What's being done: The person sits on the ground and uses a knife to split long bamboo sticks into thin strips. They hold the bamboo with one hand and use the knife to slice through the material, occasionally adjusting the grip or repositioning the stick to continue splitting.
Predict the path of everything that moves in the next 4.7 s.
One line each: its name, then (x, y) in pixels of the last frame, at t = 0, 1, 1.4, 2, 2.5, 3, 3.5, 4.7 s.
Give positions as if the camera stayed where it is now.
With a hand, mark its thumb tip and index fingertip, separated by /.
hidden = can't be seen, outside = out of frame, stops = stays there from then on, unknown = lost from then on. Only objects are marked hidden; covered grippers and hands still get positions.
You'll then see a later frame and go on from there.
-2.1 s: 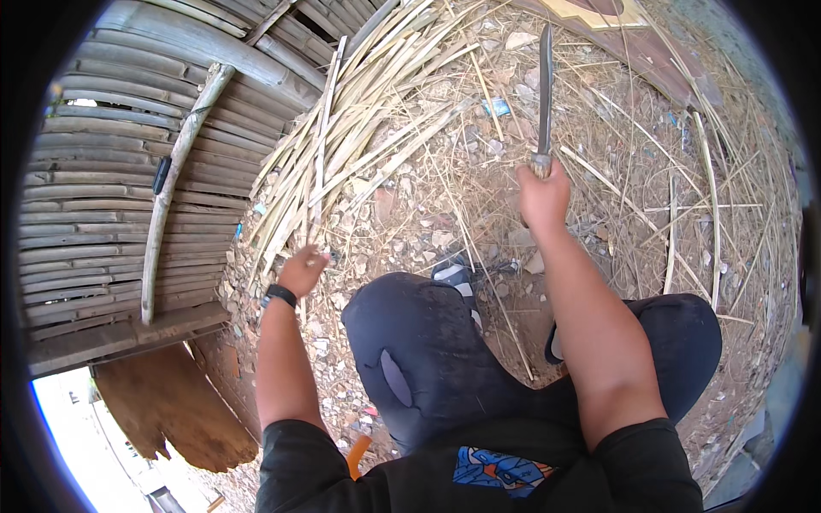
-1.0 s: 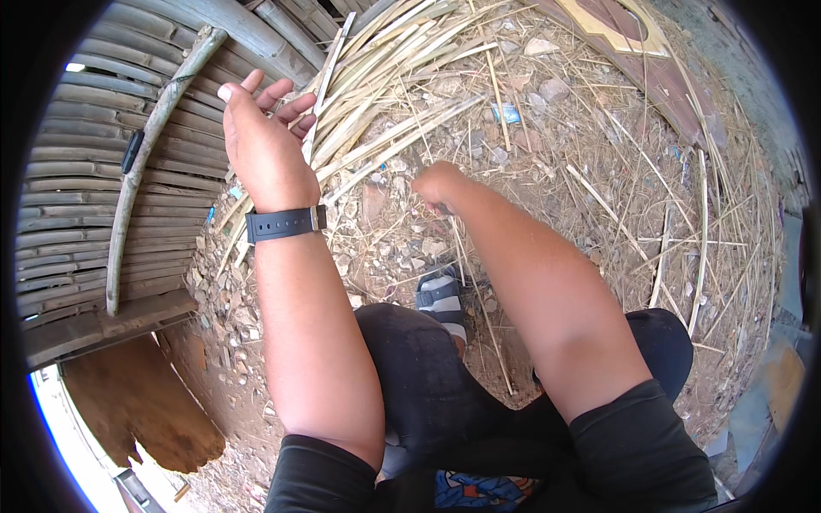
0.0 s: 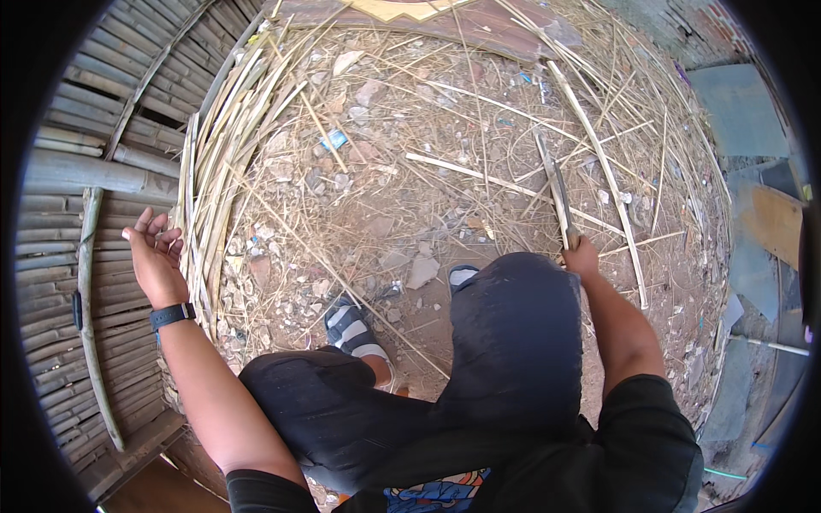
large knife with wooden handle: (564, 212) (560, 247) (576, 245) (607, 141) (499, 62) (305, 126) (244, 93) (303, 133)
flat bamboo slat: (552, 186) (550, 198) (557, 206) (570, 178) (447, 116) (257, 240) (257, 189) (327, 162)
left hand: (128, 228)/(150, 208) (162, 186)/(192, 178) (164, 187)/(195, 179) (488, 163)/(485, 139) (472, 124)/(464, 102) (181, 159)/(177, 172) (168, 160)/(162, 160) (281, 132)/(268, 115)
right hand: (566, 250)/(576, 244) (559, 290)/(569, 284) (570, 287)/(575, 277) (598, 192)/(591, 186) (500, 112)/(476, 111) (330, 184)/(352, 175) (272, 137)/(298, 166) (343, 183)/(354, 201)

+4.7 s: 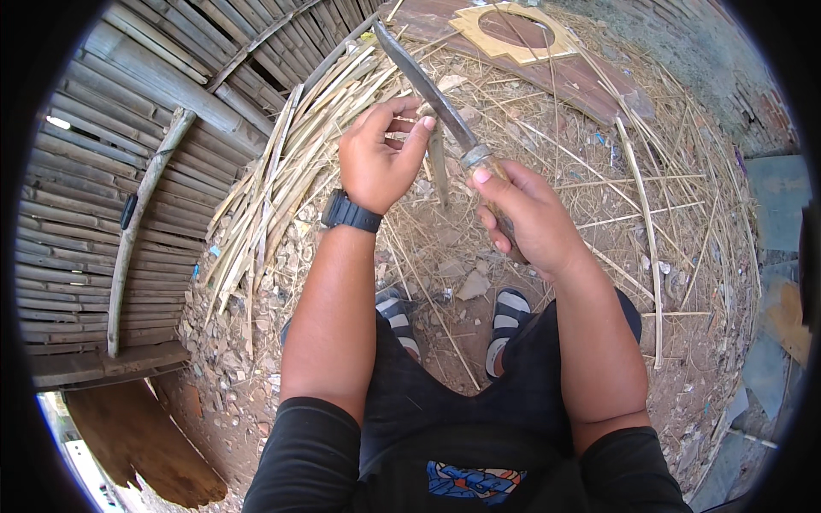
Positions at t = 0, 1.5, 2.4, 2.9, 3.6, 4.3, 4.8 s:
large knife with wooden handle: (454, 126) (554, 116) (484, 107) (471, 117) (472, 99) (444, 134) (439, 125)
flat bamboo slat: (437, 160) (396, 124) (446, 157) (455, 157) (487, 131) (496, 179) (498, 172)
long thick bamboo stick: (649, 233) (649, 233) (649, 233) (649, 233) (649, 233) (637, 222) (632, 209)
left hand: (428, 119)/(419, 103) (221, 87)/(219, 88) (432, 111)/(411, 93) (440, 112)/(417, 87) (488, 168)/(474, 197) (401, 206)/(408, 225) (409, 196)/(411, 211)
right hand: (478, 169)/(471, 189) (532, 158)/(542, 158) (487, 186)/(486, 176) (478, 193)/(483, 182) (466, 212)/(503, 132) (643, 314)/(659, 305) (641, 315)/(653, 307)

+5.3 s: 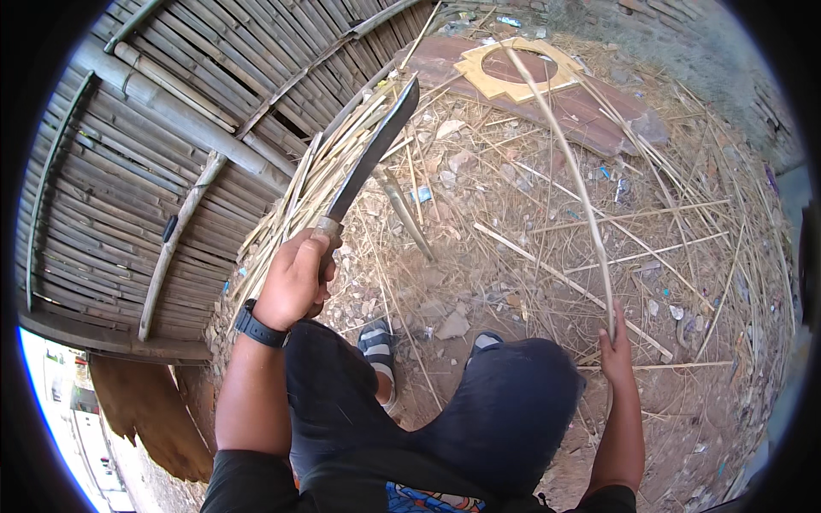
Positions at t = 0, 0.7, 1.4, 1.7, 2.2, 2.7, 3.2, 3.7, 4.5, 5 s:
large knife with wooden handle: (358, 177) (349, 160) (319, 171) (319, 163) (313, 161) (314, 160) (315, 168) (322, 169) (330, 166) (334, 170)
flat bamboo slat: (404, 214) (368, 203) (338, 222) (340, 217) (331, 213) (335, 220) (334, 224) (341, 218) (350, 216) (351, 215)
long thick bamboo stick: (582, 192) (337, 140) (332, 126) (395, 111) (679, 13) (597, 73) (489, 127) (491, 140) (676, 105) (491, 133)
left hand: (319, 236)/(334, 251) (320, 216)/(330, 235) (297, 215)/(313, 235) (297, 211)/(308, 238) (295, 204)/(303, 231) (295, 204)/(301, 230) (296, 208)/(300, 236) (302, 206)/(307, 233) (311, 207)/(313, 233) (315, 210)/(317, 234)
right hand: (603, 332)/(619, 301) (384, 194)/(404, 189) (362, 200)/(380, 192) (435, 187)/(426, 166) (735, 279)/(727, 233) (686, 363)/(683, 356) (630, 359)/(637, 363) (618, 340)/(636, 340) (683, 308)/(660, 313) (609, 327)/(618, 331)

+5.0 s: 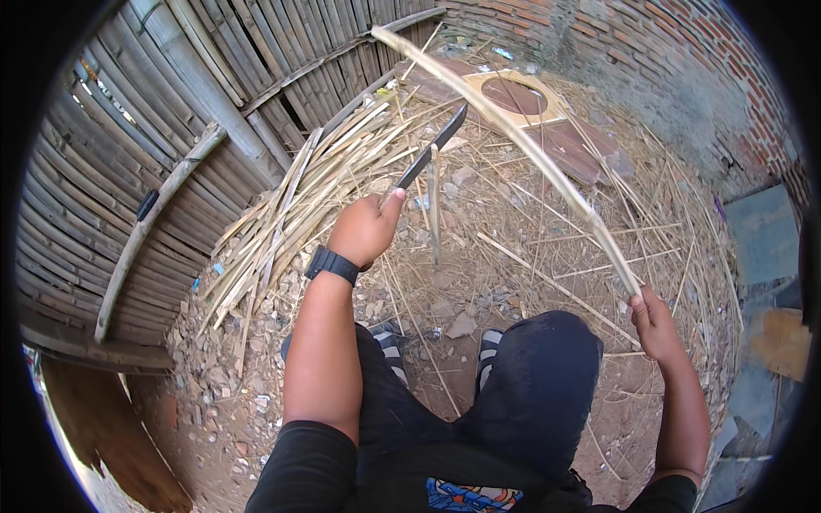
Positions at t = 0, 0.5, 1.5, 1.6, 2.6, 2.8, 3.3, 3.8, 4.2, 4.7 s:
large knife with wooden handle: (423, 159) (429, 167) (418, 170) (430, 168) (435, 177) stops
flat bamboo slat: (434, 205) (440, 205) (429, 203) (441, 201) (440, 195) (442, 192) stops
long thick bamboo stick: (539, 156) (515, 182) (724, 188) (672, 187) (586, 185) (703, 207) (673, 216) (532, 237) (729, 268) (571, 208)
left hand: (402, 193)/(382, 220) (409, 196)/(386, 221) (397, 201)/(376, 227) (409, 197)/(387, 223) (419, 200)/(395, 228) (418, 200)/(394, 227) (422, 198)/(400, 226) (424, 189)/(401, 218) (421, 193)/(398, 222) (424, 197)/(402, 223)
right hand: (634, 299)/(635, 304) (609, 314)/(613, 315) (688, 271)/(670, 274) (646, 291)/(641, 291) (629, 299)/(621, 308) (662, 282)/(647, 284) (666, 305)/(654, 312) (609, 358)/(611, 361) (705, 298)/(690, 296) (640, 348)/(637, 355)

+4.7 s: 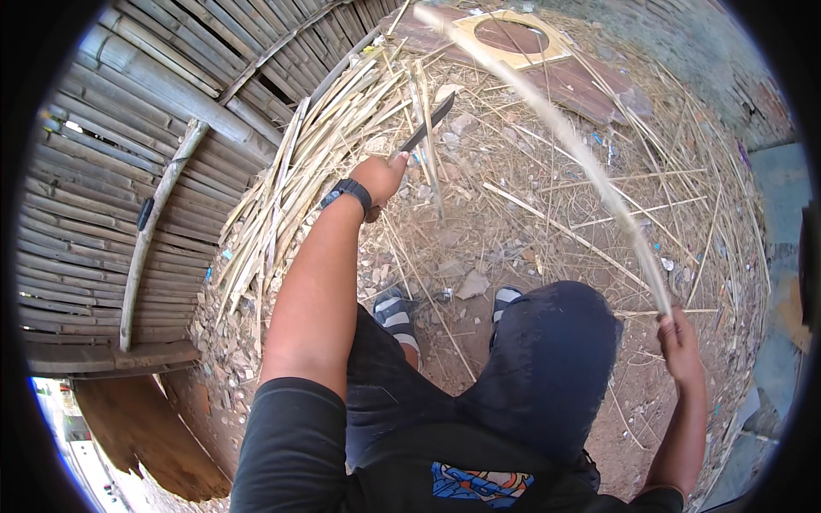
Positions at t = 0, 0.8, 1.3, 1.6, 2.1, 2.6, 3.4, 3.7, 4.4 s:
large knife with wooden handle: (421, 133) (421, 142) (425, 145) (424, 145) (425, 150) (433, 149) (422, 163) (429, 166) (421, 180)
long thick bamboo stick: (580, 151) (621, 156) (523, 191) (706, 166) (538, 196) (648, 161) (741, 200) (498, 181) (489, 190)
left hand: (407, 154)/(388, 185) (408, 164)/(390, 195) (414, 162)/(394, 193) (410, 164)/(394, 198) (414, 170)/(397, 200) (419, 169)/(401, 200) (412, 189)/(397, 210) (422, 185)/(405, 207) (411, 196)/(397, 226)
right hand: (663, 317)/(660, 324) (664, 310)/(657, 317) (617, 317)/(623, 317) (691, 267)/(677, 268) (623, 317)/(625, 319) (642, 260)/(637, 261) (736, 202)/(717, 185) (586, 268)/(589, 275) (574, 274)/(580, 279)

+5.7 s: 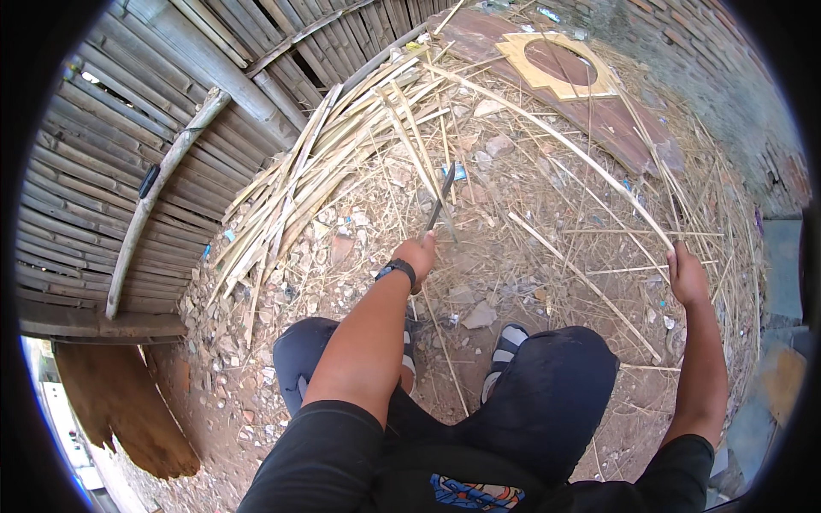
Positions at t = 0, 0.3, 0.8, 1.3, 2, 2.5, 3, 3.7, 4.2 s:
large knife with wooden handle: (439, 205) (447, 213) (461, 227) (463, 229) (461, 239) (477, 248) (477, 240) (478, 228) (472, 210)
flat bamboo slat: (412, 149) (424, 150) (424, 164) (445, 180) (439, 189) (430, 196) (400, 185) (361, 176) (392, 189)
long thick bamboo stick: (571, 145) (555, 241) stops
thin split bamboo strip: hidden hidden hidden (435, 156) (433, 161) (509, 154) (458, 128) (486, 183) (490, 187)
left hand: (431, 232)/(417, 255) (449, 233)/(447, 256) (483, 240)/(480, 258) (416, 120)/(394, 127) (414, 130)/(405, 125) (396, 135)/(385, 133) (332, 119)/(326, 117) (297, 130)/(291, 132) (329, 133)/(323, 135)
right hand: (670, 254)/(675, 254) (638, 272)/(646, 253) (472, 276)/(488, 249) (475, 263)/(487, 251) (481, 268)/(483, 260) (487, 287)/(492, 286) (493, 276)/(499, 274) (482, 267)/(488, 264) (463, 256)/(477, 250)

